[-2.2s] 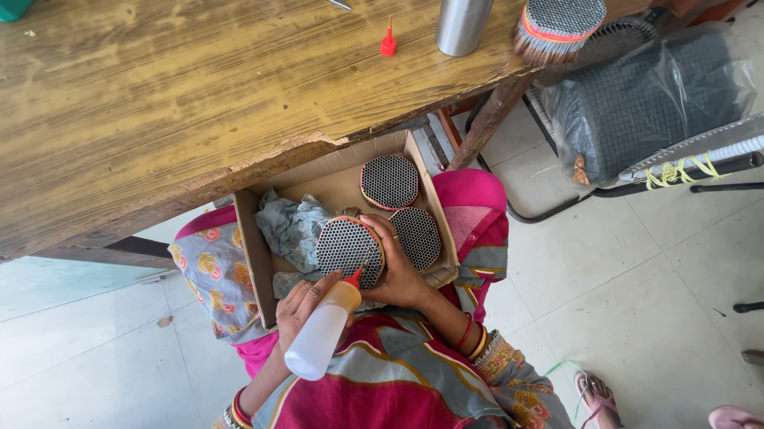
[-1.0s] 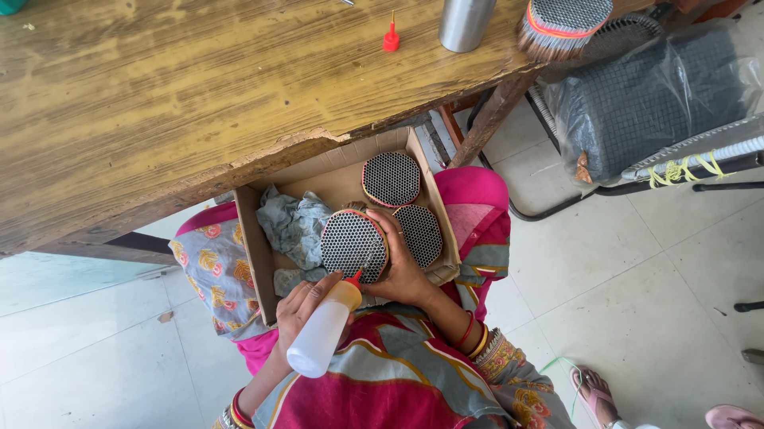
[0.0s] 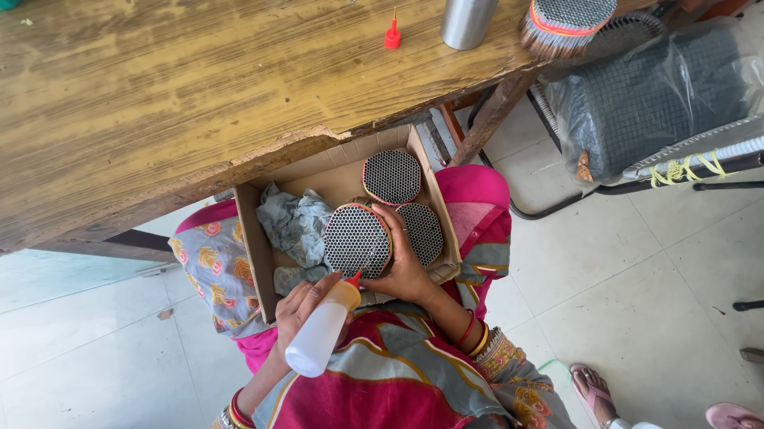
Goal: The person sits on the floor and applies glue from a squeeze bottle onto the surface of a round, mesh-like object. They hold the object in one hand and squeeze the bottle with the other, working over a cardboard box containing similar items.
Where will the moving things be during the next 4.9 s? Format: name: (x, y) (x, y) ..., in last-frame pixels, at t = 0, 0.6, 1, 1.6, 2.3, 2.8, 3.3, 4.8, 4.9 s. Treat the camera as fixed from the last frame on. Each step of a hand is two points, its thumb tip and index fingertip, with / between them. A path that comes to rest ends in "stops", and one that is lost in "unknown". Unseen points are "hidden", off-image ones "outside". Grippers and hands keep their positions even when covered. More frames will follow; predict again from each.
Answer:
translucent squeeze bottle with red nozzle: (322, 329) (323, 327) (321, 330) (317, 332) (330, 328) (316, 323) (333, 306) stops
round honeycomb-like bundle with rubber bands: (358, 241) (360, 239) (361, 237) (363, 239) (355, 246) (353, 250) stops
left hand: (355, 309)/(339, 284) (354, 306)/(334, 275) (354, 310)/(335, 280) (352, 311)/(336, 278) (362, 308)/(347, 283) (354, 306)/(336, 272) (363, 287)/(350, 265) (364, 293)/(350, 275) (362, 291)/(348, 269)
right hand: (354, 282)/(377, 207) (356, 280)/(380, 205) (355, 279)/(383, 202) (357, 279)/(385, 204) (354, 290)/(373, 211) (356, 293)/(371, 215) stops

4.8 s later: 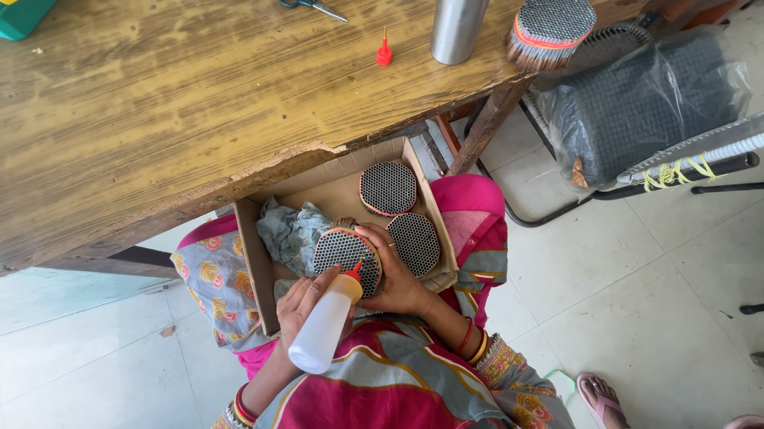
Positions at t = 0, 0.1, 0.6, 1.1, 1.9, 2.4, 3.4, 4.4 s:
translucent squeeze bottle with red nozzle: (326, 323) (326, 322) (325, 322) (325, 324) (323, 329) (320, 330) (318, 333) (315, 336)
left hand: (357, 302)/(343, 285) (355, 300)/(340, 279) (354, 298)/(338, 274) (355, 300)/(337, 273) (356, 309)/(340, 285) (351, 310)/(337, 296) stops

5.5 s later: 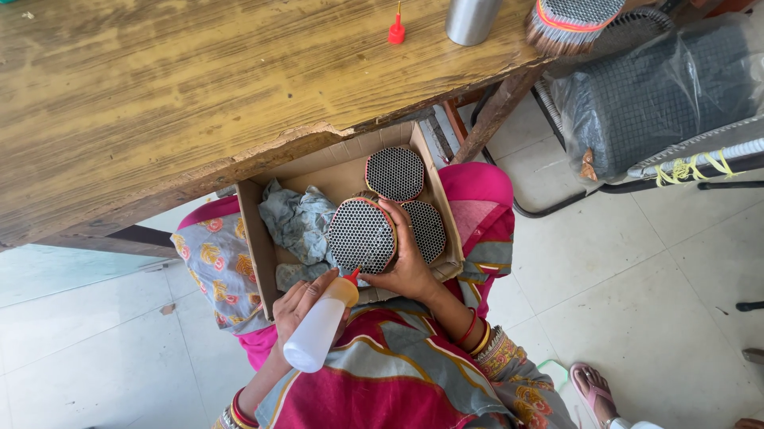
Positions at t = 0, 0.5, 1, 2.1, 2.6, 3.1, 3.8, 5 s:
translucent squeeze bottle with red nozzle: (321, 324) (319, 327) (329, 323) (328, 308) (329, 311) (328, 314) (331, 311) (327, 318)
round honeycomb-like bundle with rubber bands: (362, 236) (364, 235) (361, 239) (354, 255) (354, 255) (355, 253) (356, 252) (358, 247)
left hand: (353, 305)/(333, 273) (353, 307)/(332, 276) (363, 306)/(344, 274) (362, 288)/(342, 262) (366, 289)/(349, 271) (365, 290)/(345, 269) (363, 289)/(345, 265) (361, 295)/(341, 267)
right hand: (359, 279)/(383, 203) (358, 279)/(386, 201) (357, 282)/(381, 204) (356, 297)/(366, 219) (357, 298)/(365, 219) (356, 297)/(368, 217) (358, 294)/(369, 217) (358, 290)/(374, 212)

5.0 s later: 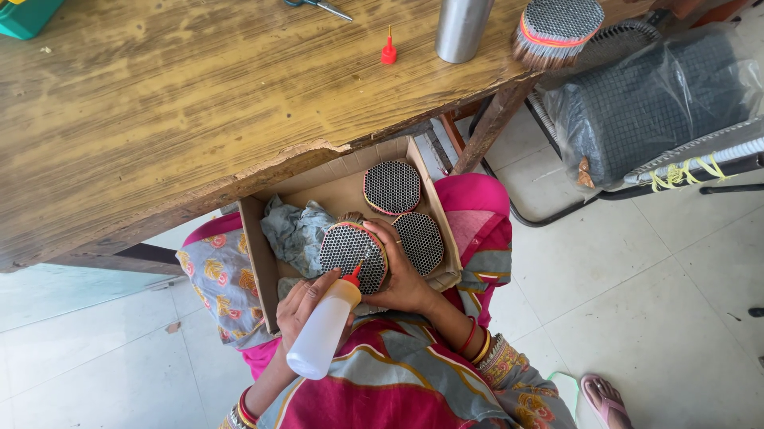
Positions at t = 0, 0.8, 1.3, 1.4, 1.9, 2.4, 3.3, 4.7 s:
round honeycomb-like bundle with rubber bands: (353, 259) (354, 257) (355, 255) (356, 255) (357, 253) (357, 251) (359, 249) (363, 244)
right hand: (355, 301)/(369, 224) (354, 299)/(369, 224) (354, 298)/(372, 222) (354, 297)/(372, 221) (355, 294)/(373, 219) (355, 291)/(376, 217) (356, 290)/(378, 215) (358, 286)/(387, 210)

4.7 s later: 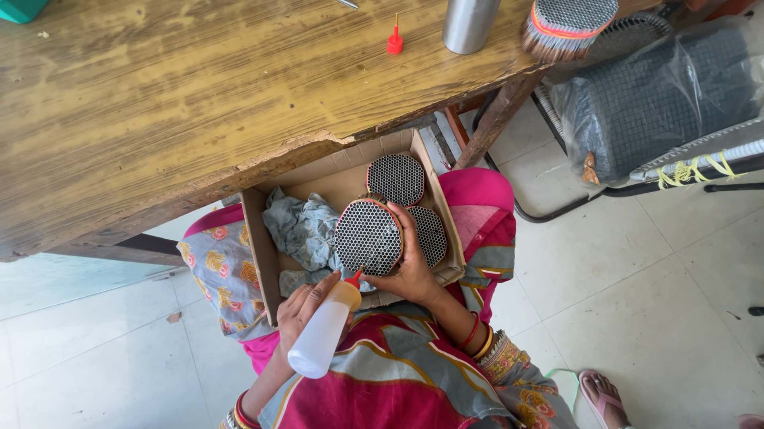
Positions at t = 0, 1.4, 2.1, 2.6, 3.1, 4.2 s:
translucent squeeze bottle with red nozzle: (325, 329) (306, 329) (328, 313) stops
round honeycomb-like bundle with rubber bands: (368, 238) (366, 240) (355, 262) stops
left hand: (355, 309)/(335, 275) (342, 319)/(334, 281) (363, 292)/(346, 281) stops
right hand: (362, 281)/(393, 204) (363, 282)/(390, 202) (360, 303)/(367, 225) (360, 301)/(370, 224) stops

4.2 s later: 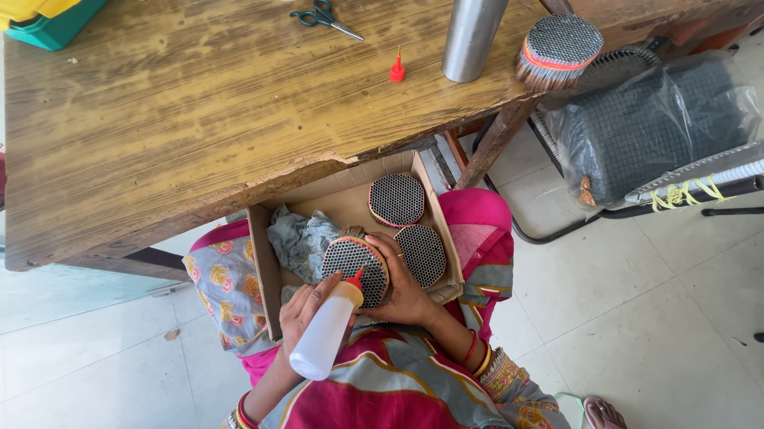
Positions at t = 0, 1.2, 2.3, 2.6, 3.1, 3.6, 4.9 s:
round honeycomb-like bundle with rubber bands: (355, 273) (357, 268) (359, 265) (358, 264) (359, 262) (361, 260) (365, 256)
right hand: (357, 314)/(371, 238) (357, 309)/(373, 235) (358, 305)/(378, 231) (357, 305)/(378, 230) (358, 302)/(379, 229) (358, 301)/(382, 228) (358, 298)/(387, 223)

